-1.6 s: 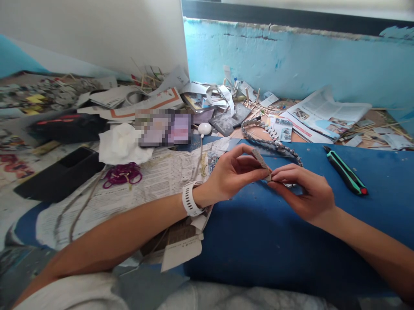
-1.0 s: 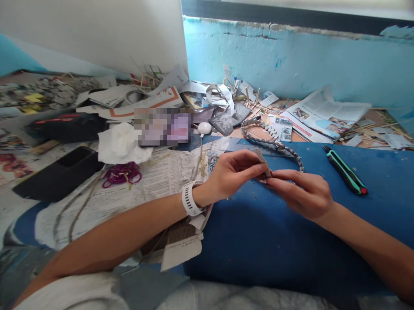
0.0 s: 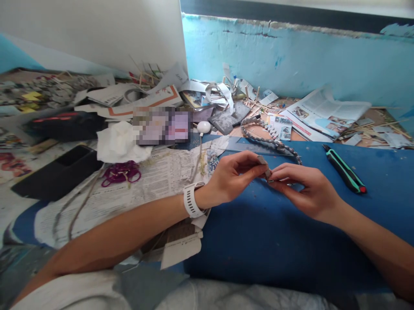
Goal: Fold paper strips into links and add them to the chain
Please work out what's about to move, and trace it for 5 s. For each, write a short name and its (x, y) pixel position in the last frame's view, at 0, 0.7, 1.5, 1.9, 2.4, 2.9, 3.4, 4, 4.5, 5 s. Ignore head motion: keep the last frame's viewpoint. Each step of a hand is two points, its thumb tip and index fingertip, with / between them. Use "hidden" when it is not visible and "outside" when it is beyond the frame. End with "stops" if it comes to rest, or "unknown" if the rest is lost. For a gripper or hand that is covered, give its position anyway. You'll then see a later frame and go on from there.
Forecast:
folded paper strip link: (266, 168) (267, 166) (263, 160) (270, 159) (274, 171) (270, 178) (268, 174) (268, 171) (269, 175) (271, 174)
left hand: (267, 170)/(265, 167) (271, 180)/(268, 167) (273, 169)/(263, 161) (272, 173)/(264, 161) (272, 180)/(269, 177) (268, 170)/(263, 157) (269, 174)/(267, 165) (270, 175)/(265, 168) (272, 177)/(261, 177) (270, 181)/(269, 175)
right hand: (273, 184)/(269, 184) (270, 181)/(273, 176) (269, 177)/(271, 174) (271, 178)/(272, 178) (277, 177)/(279, 161) (278, 186)/(265, 181) (273, 181)/(270, 180) (270, 182)/(269, 174) (273, 181)/(272, 185) (276, 180)/(278, 181)

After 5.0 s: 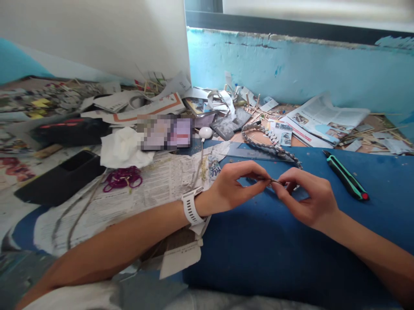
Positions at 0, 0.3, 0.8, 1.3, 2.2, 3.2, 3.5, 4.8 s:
folded paper strip link: (272, 181) (275, 175) (272, 183) (273, 187) (270, 187) (270, 184) (272, 185) (250, 161)
left hand: (271, 187)/(270, 181) (267, 187)/(272, 180) (266, 191)/(275, 189) (268, 196)/(275, 199) (261, 197)/(273, 198) (264, 193)/(271, 188) (267, 193)/(271, 187) (256, 167)/(250, 168)
right hand: (277, 186)/(279, 188) (280, 180)/(279, 175) (274, 183)/(275, 177) (274, 181)/(274, 180) (273, 190)/(276, 182) (275, 187)/(274, 181) (280, 192)/(279, 188) (267, 190)/(264, 186)

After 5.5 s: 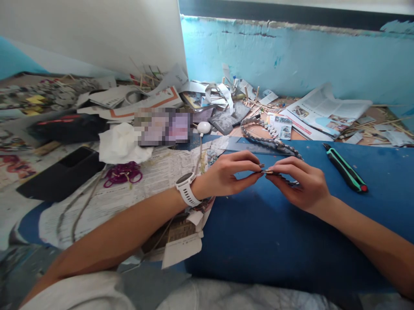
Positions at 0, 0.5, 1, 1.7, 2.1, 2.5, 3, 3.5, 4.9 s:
left hand: (261, 177)/(264, 175) (255, 170)/(262, 164) (259, 174)/(262, 171) (260, 177)/(262, 174) (260, 178)/(251, 180) (260, 180)/(252, 181) (258, 173)/(258, 171) (257, 178)/(262, 173) (266, 173)/(267, 168)
right hand: (271, 177)/(269, 172) (276, 170)/(270, 161) (271, 175)/(268, 167) (269, 180)/(265, 172) (265, 183)/(258, 177) (266, 184)/(258, 177) (272, 178)/(268, 171) (272, 182)/(268, 174) (279, 177)/(278, 173)

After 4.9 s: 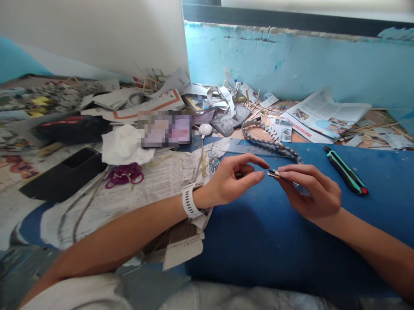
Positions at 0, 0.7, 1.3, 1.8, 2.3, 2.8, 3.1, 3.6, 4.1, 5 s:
left hand: (267, 175)/(268, 170) (273, 178)/(268, 174) (268, 179)/(265, 171) (274, 178)/(273, 175) (275, 181)/(275, 175) (275, 180)/(268, 181) (274, 177)/(267, 179) (273, 176)/(267, 178) (274, 176)/(264, 179) (267, 167)/(267, 172)
right hand: (281, 179)/(279, 175) (279, 188)/(275, 185) (276, 180)/(279, 172) (278, 179)/(284, 174) (278, 180)/(282, 175) (274, 184)/(276, 182) (271, 186)/(276, 179) (273, 183)/(274, 176) (273, 184)/(275, 180) (277, 183)/(278, 179)

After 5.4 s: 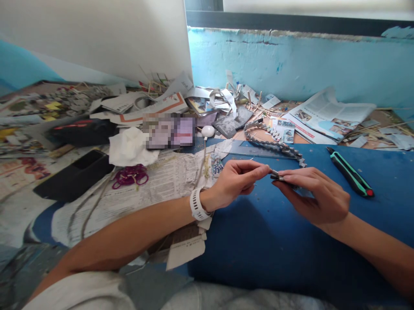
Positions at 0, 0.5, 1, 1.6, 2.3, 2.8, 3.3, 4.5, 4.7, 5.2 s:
folded paper strip link: (272, 172) (272, 180) (273, 181) (273, 182) (271, 178) (249, 167) (254, 166) (265, 164) (266, 166) (260, 166)
left hand: (269, 170)/(270, 173) (276, 180)/(266, 181) (278, 180)/(267, 182) (276, 178)/(266, 181) (272, 185)/(272, 177) (256, 160)/(262, 159) (267, 168)/(261, 168) (267, 171)/(268, 163) (264, 172)/(267, 166) (262, 170)/(262, 165)
right hand: (279, 185)/(281, 180) (277, 189)/(276, 184) (278, 189)/(277, 186) (278, 189)/(292, 203) (277, 179)/(277, 171) (279, 173)/(276, 166) (279, 168)/(280, 162) (281, 176)/(273, 168) (280, 177)/(272, 169) (278, 178)/(270, 170)

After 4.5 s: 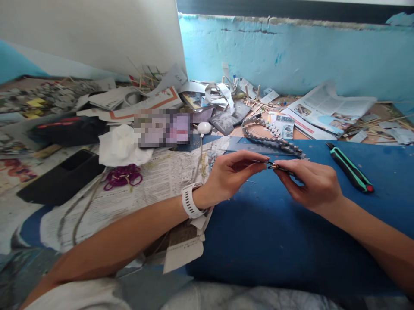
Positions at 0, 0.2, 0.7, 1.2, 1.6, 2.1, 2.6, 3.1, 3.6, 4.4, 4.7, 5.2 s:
folded paper strip link: (265, 162) (265, 164) (259, 163) (257, 169) (263, 172) (262, 176) (260, 160) (266, 166) (266, 171) (266, 167) (265, 173) (264, 176)
left hand: (266, 169)/(267, 160) (263, 170)/(266, 164) (261, 167)/(261, 163) (260, 169)/(261, 165) (264, 177)/(270, 171) (264, 182)/(271, 173) (257, 167)/(266, 150) (259, 171)/(272, 164) (260, 177)/(269, 174) (266, 171)/(268, 164) (268, 172)/(269, 165) (269, 174)/(265, 167)
right hand: (280, 174)/(273, 166) (280, 175)/(272, 166) (277, 175)/(270, 168) (276, 177)/(271, 175) (275, 176)/(276, 168) (276, 180)/(272, 167) (278, 174)/(278, 165) (279, 176)/(271, 168) (278, 180)/(268, 172) (277, 175)/(269, 169) (274, 181)/(268, 177) (273, 182)/(267, 179)

